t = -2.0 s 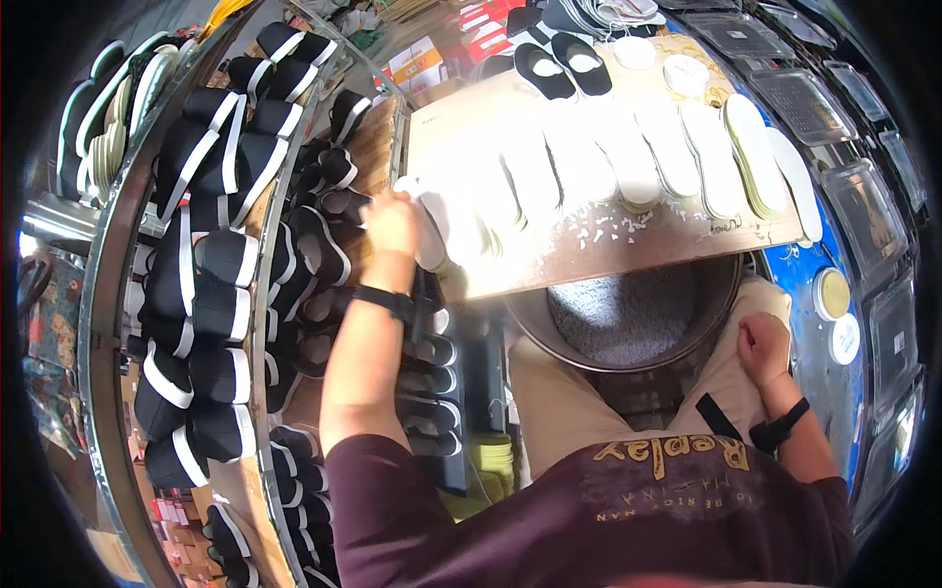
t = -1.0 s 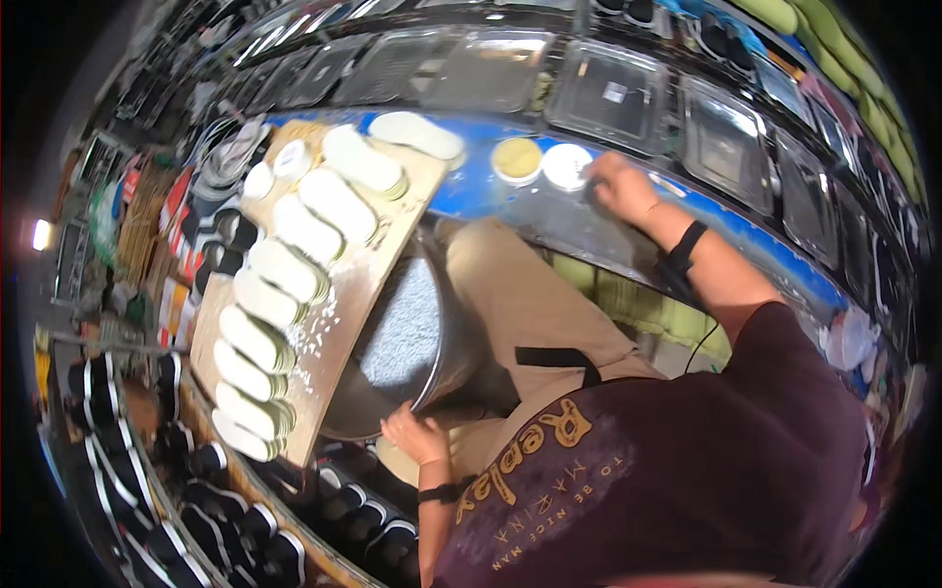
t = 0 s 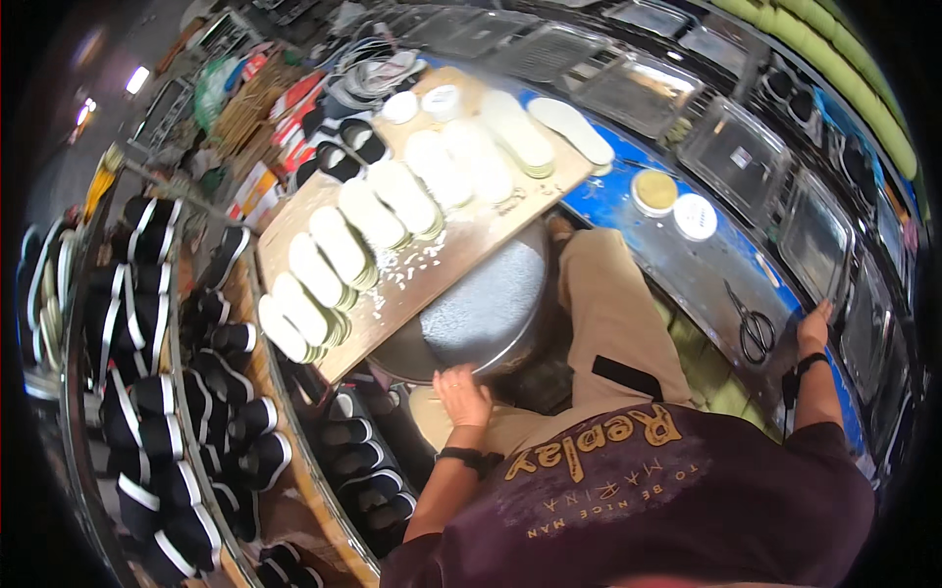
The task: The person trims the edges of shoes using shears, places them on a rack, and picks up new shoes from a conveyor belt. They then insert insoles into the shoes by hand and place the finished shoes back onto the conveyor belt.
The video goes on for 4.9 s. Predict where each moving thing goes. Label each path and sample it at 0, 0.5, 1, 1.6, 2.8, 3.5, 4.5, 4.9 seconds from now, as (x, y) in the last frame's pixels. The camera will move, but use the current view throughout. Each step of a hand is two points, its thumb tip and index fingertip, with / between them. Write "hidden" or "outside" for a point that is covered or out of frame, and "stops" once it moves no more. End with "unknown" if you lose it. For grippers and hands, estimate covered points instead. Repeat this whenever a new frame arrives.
small white trimming scraps: (405, 270) (405, 270) (405, 270) (405, 270) (405, 270) (434, 262) hidden hidden
left hand: (480, 386)/(472, 367) (485, 378)/(478, 358) (485, 379)/(480, 359) (489, 389)/(473, 359) (403, 316)/(379, 305) (430, 277)/(414, 261) (449, 339)/(449, 347) (452, 340)/(451, 347)
right hand: (815, 319)/(827, 298) (806, 294)/(818, 287) (804, 295)/(805, 292) (700, 244)/(697, 232) (523, 262)/(510, 244) (470, 244)/(455, 226) (415, 269)/(397, 253) (401, 260)/(391, 240)

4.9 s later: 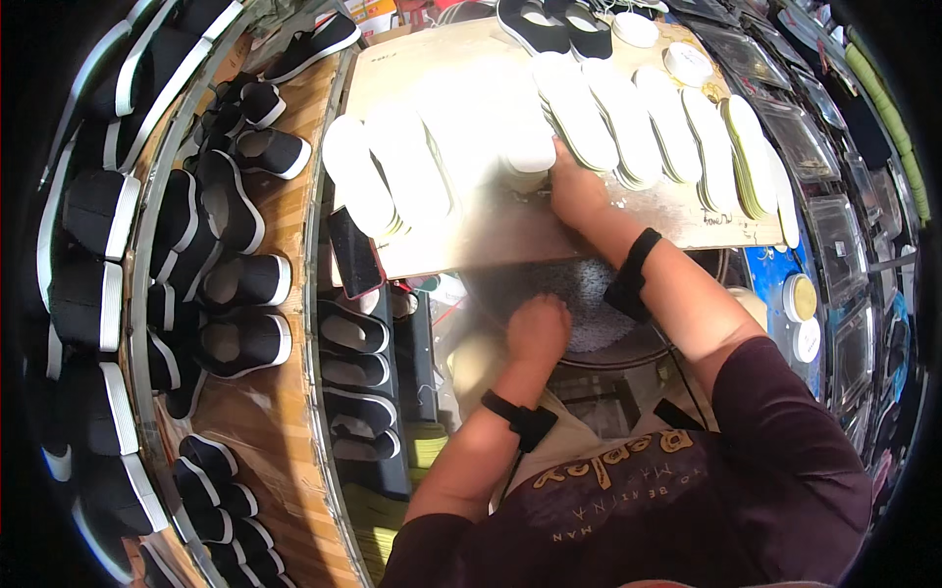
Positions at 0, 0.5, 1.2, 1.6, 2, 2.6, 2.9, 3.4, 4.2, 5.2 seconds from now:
pair of black slip-on shoes: hidden hidden hidden hidden hidden (812, 554) (812, 554) (812, 554) (809, 556) (830, 526)
small white trimming scraps: hidden (554, 216) (552, 246) hidden hidden hidden hidden hidden hidden hidden
left hand: (567, 306)/(555, 310) (565, 305)/(555, 309) (558, 301)/(552, 297) (573, 276)/(573, 251) (591, 330)/(580, 328) (563, 316)/(543, 316) (556, 309)/(530, 313) (539, 299)/(512, 302) (533, 301)/(509, 304) (555, 319)/(535, 324)
right hand: (562, 178)/(558, 147) (580, 218)/(565, 202) (594, 258)/(583, 239) (608, 262)/(604, 240) (654, 313)/(647, 302) (836, 425)/(838, 418) (812, 522)/(817, 519) (796, 567)/(798, 567) (786, 579)/(789, 579) (836, 518)/(835, 530)

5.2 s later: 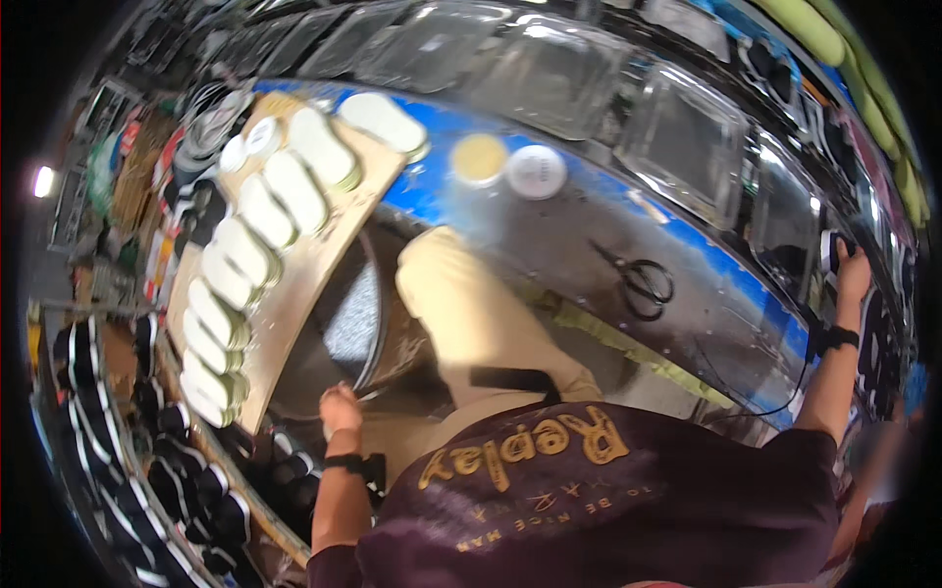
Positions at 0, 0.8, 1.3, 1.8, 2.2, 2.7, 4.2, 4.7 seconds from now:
black-handled shears: (634, 279) (634, 279) (634, 279) (461, 287) (287, 412) (331, 388) hidden hidden
pair of black slip-on shoes: (836, 259) (305, 354) (324, 347) (301, 411) (321, 436) (315, 457) (304, 357) (304, 357)
white insole with green underside: (231, 278) (231, 278) (231, 278) (231, 278) (231, 278) (231, 278) (225, 273) (183, 310)
white insole with green underside: (246, 251) (246, 251) (246, 251) (246, 251) (246, 251) (246, 251) (244, 247) (219, 255)
left hand: (342, 383)/(343, 392) (325, 408)/(322, 400) (326, 351)/(329, 369) (314, 415)/(322, 406) (314, 419)/(329, 410) (315, 439)/(327, 422) (262, 293)/(252, 295) (190, 346)/(188, 339)
right hand: (837, 242)/(851, 250) (364, 392)/(352, 385) (669, 282)/(671, 267) (483, 292)/(480, 263) (324, 416)/(317, 378) (351, 396)/(373, 365) (275, 283)/(276, 270) (249, 247)/(245, 242)

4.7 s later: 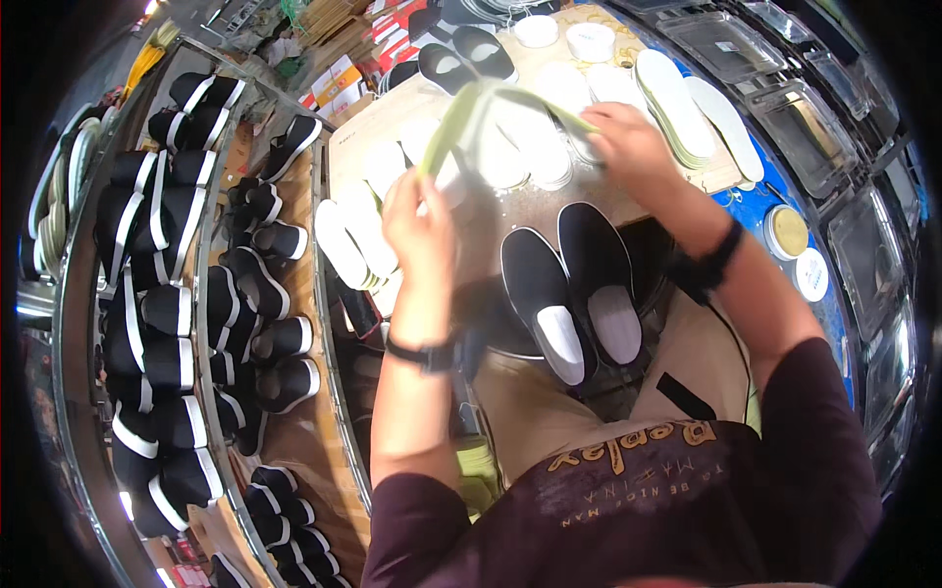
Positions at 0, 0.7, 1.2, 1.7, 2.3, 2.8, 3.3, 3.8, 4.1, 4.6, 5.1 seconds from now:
pair of black slip-on shoes: (571, 291) (571, 291) (571, 291) (571, 291) (572, 285) (573, 324) (257, 230) (227, 225) hidden hidden hidden
white insole with green underside: (449, 129) (579, 396) (567, 353) (556, 314) (546, 318) (535, 342) (231, 252) hidden hidden hidden hidden
white insole with green underside: (552, 112) (636, 393) (620, 327) (619, 302) (620, 321) (593, 342) (250, 214) hidden hidden hidden hidden
left hand: (439, 176)/(438, 166) (572, 435)/(573, 430) (574, 380)/(572, 377) (564, 340)/(569, 334) (603, 356)/(589, 315) (615, 389)/(588, 370) (301, 251)/(272, 251) (212, 238)/(197, 240) (252, 223)/(238, 215) (494, 327)/(505, 312) (543, 367)/(548, 338)
right hand: (605, 136)/(598, 126) (658, 412)/(649, 402) (623, 344)/(621, 339) (622, 333)/(627, 334) (636, 338)/(633, 334) (714, 299)/(712, 292) (724, 296)/(720, 290) (728, 294)/(723, 286) (731, 296)/(727, 291) (719, 303)/(722, 303) (860, 357)/(864, 344)

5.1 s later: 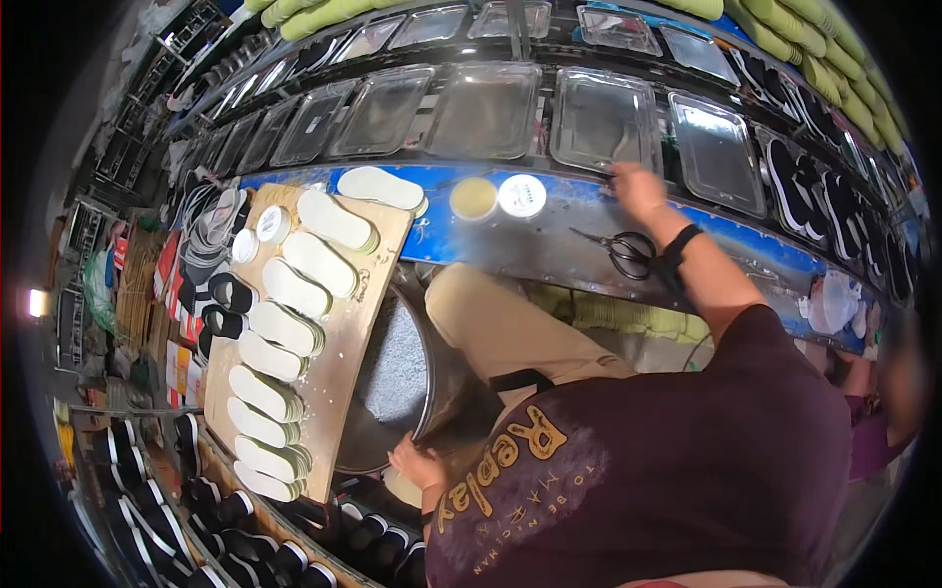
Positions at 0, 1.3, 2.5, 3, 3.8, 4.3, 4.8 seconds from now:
black-handled shears: (620, 248) (620, 248) (620, 248) (620, 248) hidden hidden (600, 253)
pair of black slip-on shoes: (795, 188) (795, 188) (795, 188) (775, 165) (334, 385) (362, 413) (347, 426)
left hand: (431, 450)/(411, 432) (439, 439)/(416, 417) (419, 446)/(407, 446) (418, 436)/(402, 445) (417, 440)/(416, 437) (390, 411)/(391, 418) (365, 433)/(372, 421)
right hand: (621, 180)/(615, 168) (624, 189)/(634, 177) (680, 183)/(683, 163) (784, 217)/(790, 204) (443, 342)/(434, 322) (502, 286)/(504, 281) (628, 258)/(624, 240)

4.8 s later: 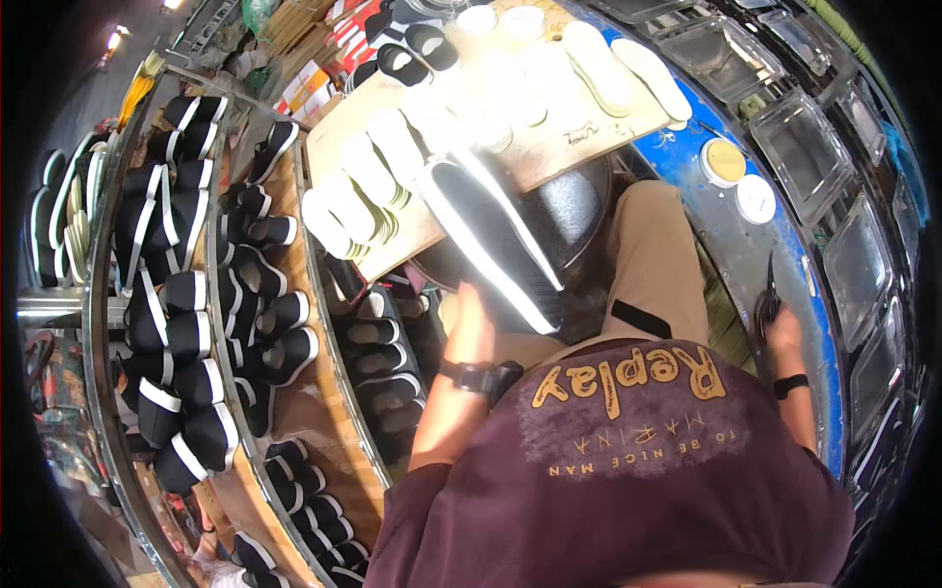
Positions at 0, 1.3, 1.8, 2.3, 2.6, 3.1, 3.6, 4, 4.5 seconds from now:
black-handled shears: (768, 301) (613, 217) (775, 334) hidden hidden hidden hidden hidden hidden
pair of black slip-on shoes: (493, 238) (493, 271) (535, 221) (546, 231) stops
white insole with green underside: (598, 68) (598, 68) (598, 68) (598, 68) (596, 54) (504, 55) (483, 299) (522, 277) (501, 237)
white insole with green underside: (652, 78) (652, 78) (652, 78) (652, 78) (649, 77) (661, 53) (621, 231) (575, 260) (563, 238)
left hand: (483, 254)/(497, 249) (481, 258)/(503, 259) (522, 232)/(515, 223) (593, 102)/(589, 98) (627, 110)/(612, 98) (457, 104)/(454, 97) (449, 321)/(444, 326) (544, 322)/(544, 314) (509, 262)/(506, 260)
right hand: (772, 325)/(780, 310) (612, 236)/(636, 227) (783, 340)/(790, 334) (684, 123)/(675, 111) (677, 122)/(676, 118) (710, 99)/(706, 89) (672, 224)/(662, 209) (602, 313)/(604, 306) (578, 274)/(582, 273)

